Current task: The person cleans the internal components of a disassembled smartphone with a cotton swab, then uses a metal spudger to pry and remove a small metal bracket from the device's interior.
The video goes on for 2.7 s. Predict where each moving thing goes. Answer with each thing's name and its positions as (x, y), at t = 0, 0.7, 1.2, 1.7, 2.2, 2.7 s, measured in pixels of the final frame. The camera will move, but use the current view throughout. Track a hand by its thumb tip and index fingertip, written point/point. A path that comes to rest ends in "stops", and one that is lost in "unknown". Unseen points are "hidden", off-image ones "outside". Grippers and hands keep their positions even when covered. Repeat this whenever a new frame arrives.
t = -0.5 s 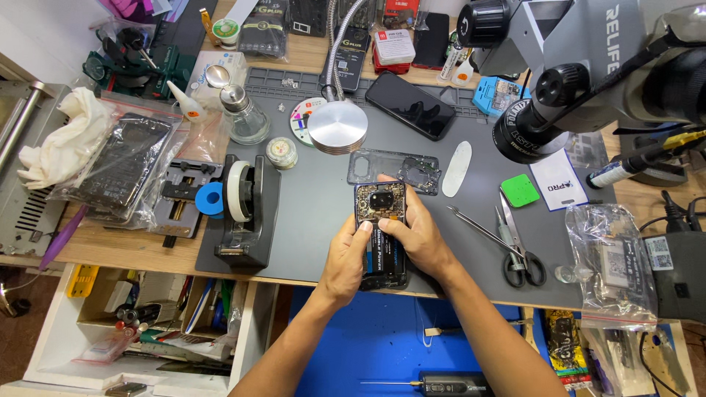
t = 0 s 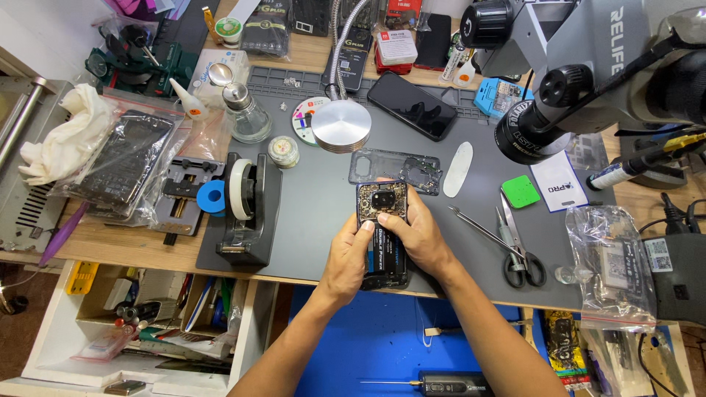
opened smartphone with exposed battery and circuit board: (384, 235) (381, 236) (381, 237) (376, 235) (366, 232) (367, 233)
left hand: (369, 222)/(385, 211) (368, 223)/(383, 214) (369, 222)/(387, 214) (366, 220)/(375, 205) (359, 214)/(360, 202) (360, 216)/(358, 205)
right hand: (381, 214)/(380, 177) (380, 213)/(382, 177) (381, 216)/(377, 181) (375, 214)/(382, 175) (379, 237)/(387, 198) (382, 237)/(386, 201)

